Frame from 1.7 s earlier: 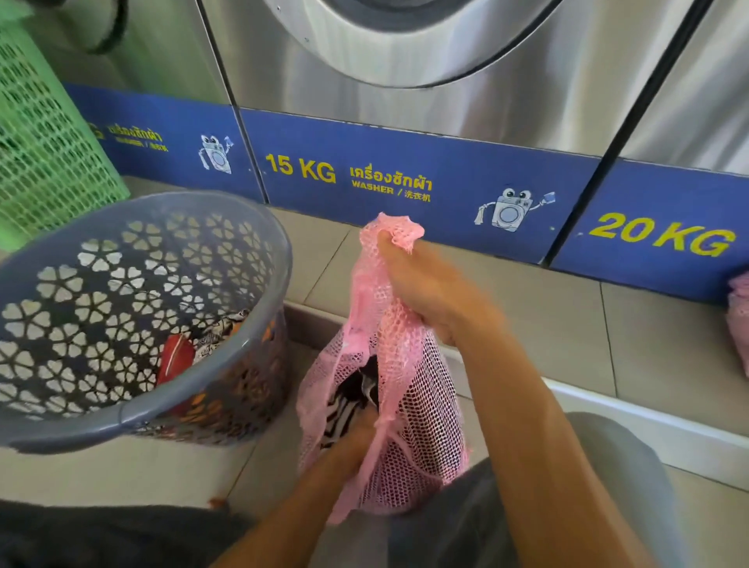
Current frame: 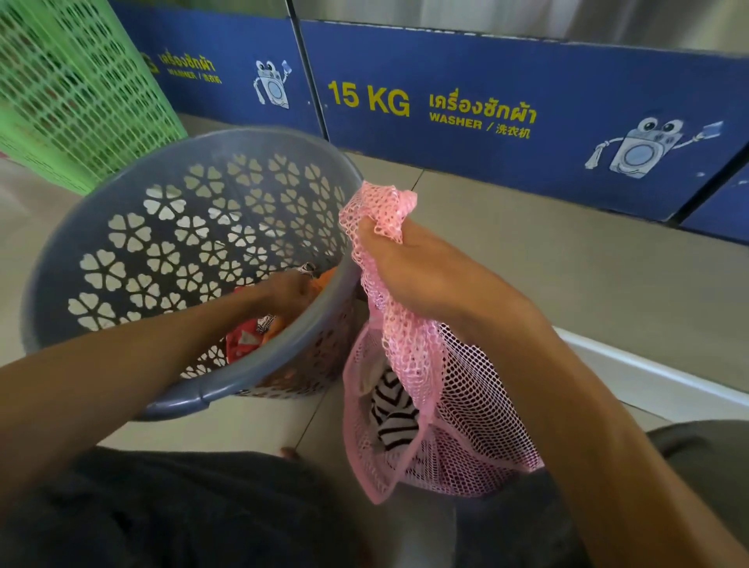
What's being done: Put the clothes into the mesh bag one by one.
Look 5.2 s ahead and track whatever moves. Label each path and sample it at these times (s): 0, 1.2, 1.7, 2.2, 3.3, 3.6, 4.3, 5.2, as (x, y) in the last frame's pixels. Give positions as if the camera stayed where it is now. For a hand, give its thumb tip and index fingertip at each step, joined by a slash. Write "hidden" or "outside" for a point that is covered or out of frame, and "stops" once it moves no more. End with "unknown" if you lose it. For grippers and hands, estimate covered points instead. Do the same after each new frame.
pink mesh laundry bag: (427, 392) (472, 428) (483, 426) (477, 433) (484, 437) (484, 437) (473, 431) (466, 436)
orange garment: (307, 299) (337, 329) (326, 298) (302, 312) (346, 328) (343, 302) (289, 282) (346, 313)
left hand: (311, 298)/(309, 304) (370, 297)/(342, 244) (346, 264)/(316, 218) (301, 226)/(329, 238) (361, 365)/(345, 236) (340, 304)/(316, 229) (285, 261)/(243, 208) (346, 337)/(323, 234)
right hand: (363, 212)/(366, 212) (440, 208)/(437, 205) (440, 204)/(440, 206) (423, 213)/(445, 213) (419, 219)/(421, 224) (417, 219)/(422, 222) (416, 216)/(431, 218) (408, 221)/(421, 223)

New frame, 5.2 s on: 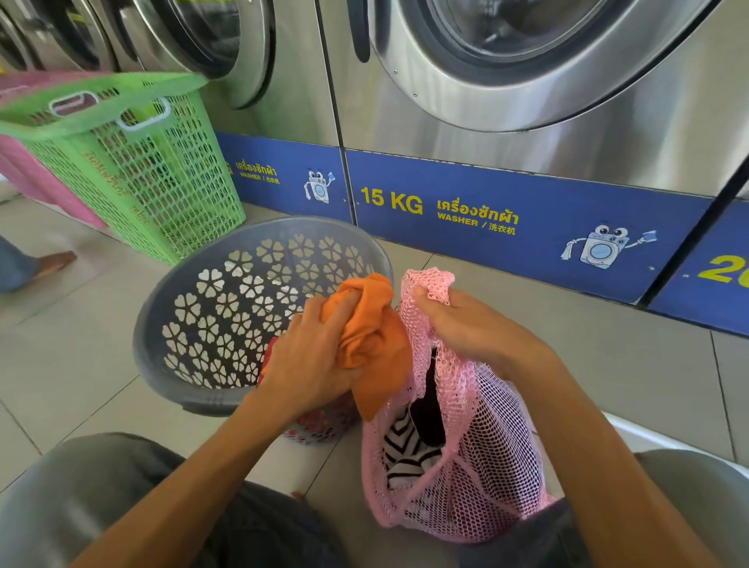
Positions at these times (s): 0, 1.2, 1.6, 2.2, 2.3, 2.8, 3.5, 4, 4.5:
pink mesh laundry bag: (454, 439) (469, 436) (469, 428) (443, 426) (436, 419) (415, 399) (430, 426) (459, 440) (469, 443)
orange garment: (372, 340) (433, 394) (481, 454) (411, 448) stops
black and white patterned garment: hidden (318, 344) (318, 344) (318, 344) (318, 344) (322, 349) (311, 294) (355, 315) (351, 303)
left hand: (369, 362)/(358, 289) (449, 382)/(464, 377) (483, 437)/(487, 406) (358, 287)/(363, 294) (363, 304)/(366, 309) (333, 362)/(333, 334) (306, 280)/(293, 268) (365, 291)/(365, 308) (371, 313)/(359, 294)
right hand: (415, 281)/(425, 286) (426, 281)/(430, 292) (443, 279)/(440, 288) (392, 279)/(402, 273) (386, 277)/(392, 266) (355, 299)/(365, 272) (361, 317)/(368, 301) (433, 287)/(431, 280) (449, 287)/(449, 283)

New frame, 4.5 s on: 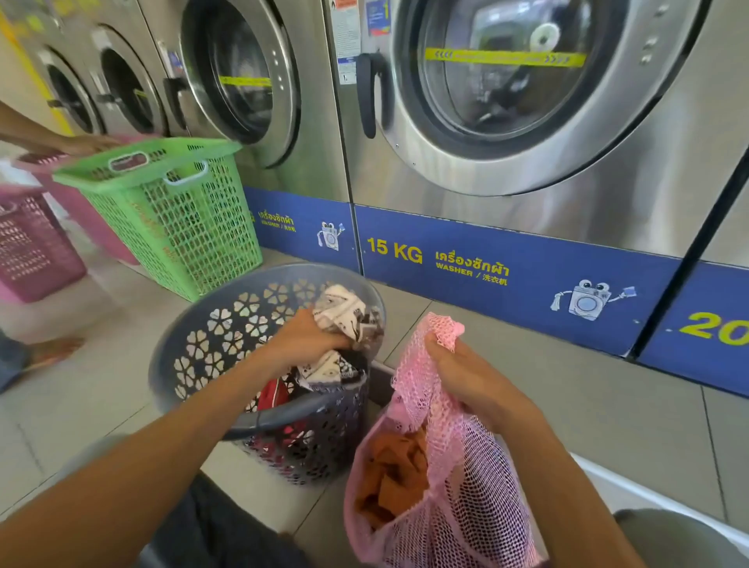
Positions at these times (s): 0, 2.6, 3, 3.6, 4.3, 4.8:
pink mesh laundry bag: (442, 474) (458, 499) (456, 490) (452, 470) (416, 457) (399, 438)
black and white patterned garment: (339, 337) (412, 414) (423, 400) (473, 474) (463, 489) (463, 489)
red garment: (274, 398) (274, 398) (274, 398) (274, 398) (274, 398) (294, 398)
left hand: (361, 349)/(352, 332) (326, 402)/(328, 402) (425, 391)/(418, 376) (446, 468)/(451, 449) (323, 379)/(325, 379) unknown
right hand: (427, 328)/(431, 325) (430, 320)/(433, 333) (441, 320)/(444, 337) (438, 324)/(452, 325) (380, 328)/(386, 328) (363, 352)/(359, 347)

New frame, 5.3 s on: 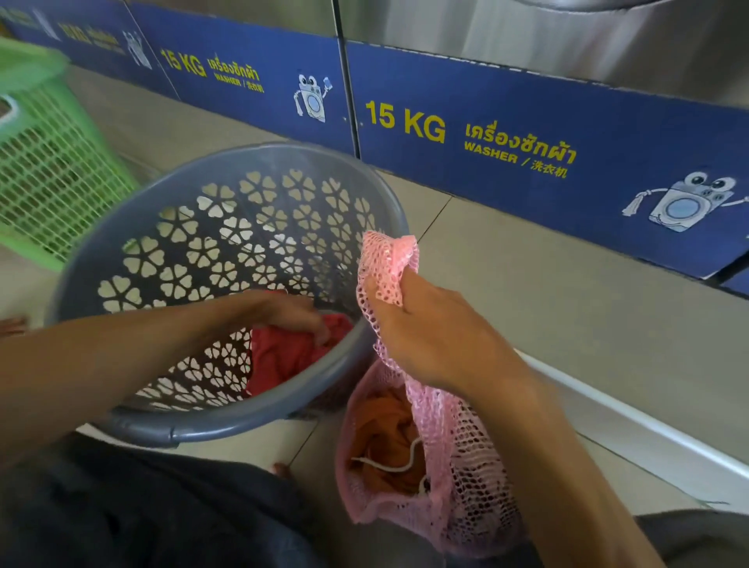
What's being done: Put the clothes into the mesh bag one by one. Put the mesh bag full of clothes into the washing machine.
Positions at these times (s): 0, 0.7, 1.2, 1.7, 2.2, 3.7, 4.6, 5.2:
pink mesh laundry bag: (433, 445) (485, 531) (497, 522) (491, 509) (512, 513) (550, 509) (489, 489) (464, 480)
red garment: (293, 351) hidden (372, 418) (319, 347) (353, 426) (485, 403) (495, 374) (501, 355)
left hand: (323, 344)/(315, 348) (153, 270)/(211, 232) (369, 404)/(399, 335) (315, 318)/(334, 231) (333, 374)/(347, 314) (499, 416)/(485, 366) (512, 488)/(507, 465) (457, 417)/(466, 431)
right hand: (370, 286)/(368, 266) (438, 346)/(419, 321) (457, 268)/(442, 260) (464, 267)/(475, 250) (468, 270)/(471, 260) (537, 299)/(520, 289) (459, 363)/(474, 359) (466, 475)/(487, 472)

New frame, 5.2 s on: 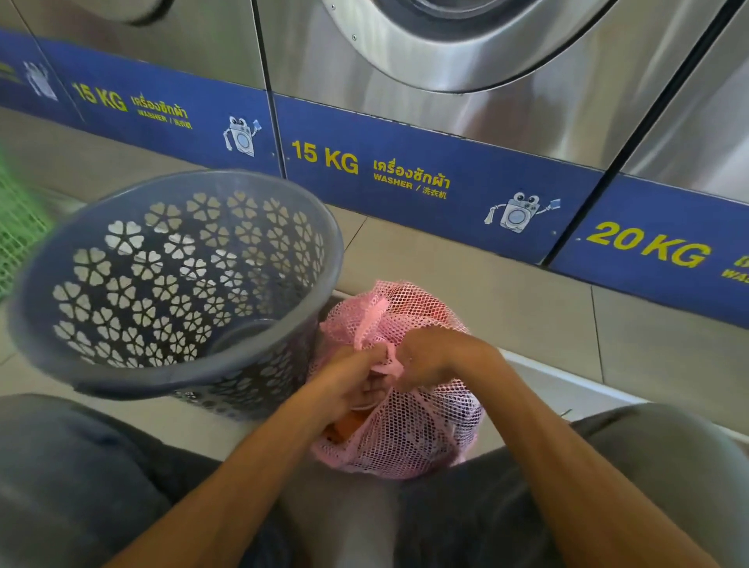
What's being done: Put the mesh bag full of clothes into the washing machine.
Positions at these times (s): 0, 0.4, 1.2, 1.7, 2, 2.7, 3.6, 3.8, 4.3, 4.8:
pink mesh laundry bag: (398, 392) (395, 387) (414, 394) (417, 388) (419, 388) (423, 386) (428, 397) (428, 395) (426, 392) (415, 391)
left hand: (389, 351)/(396, 363) (385, 366)/(370, 377) (415, 381)/(427, 374) (387, 369)/(395, 356) (383, 367)/(376, 355) (372, 349)/(373, 340) (350, 311)/(350, 297) (341, 311)/(347, 296) (416, 397)/(408, 365) (349, 352)/(352, 374)
right hand: (399, 384)/(412, 382) (406, 375)/(425, 383) (427, 385)/(441, 397) (472, 368)/(472, 358) (399, 382)/(404, 378) (395, 409)/(411, 393) (451, 480)/(451, 472) (445, 479)/(442, 467) (407, 358)/(404, 361) (427, 445)/(423, 350)

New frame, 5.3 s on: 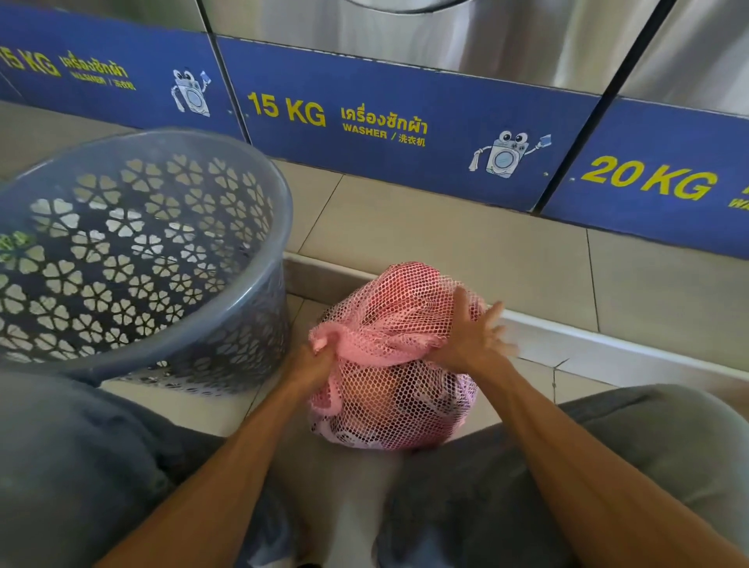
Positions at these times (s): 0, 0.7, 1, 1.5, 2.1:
pink mesh laundry bag: (393, 357) (415, 312) (435, 195) (423, 162) (415, 189)
left hand: (342, 331)/(338, 339) (365, 271)/(363, 285) (376, 151)/(380, 168) (375, 126)/(375, 142) (367, 154)/(356, 168)
right hand: (413, 354)/(463, 288) (444, 282)/(455, 258) (493, 160)/(508, 138) (474, 139)/(484, 124) (460, 169)/(470, 154)

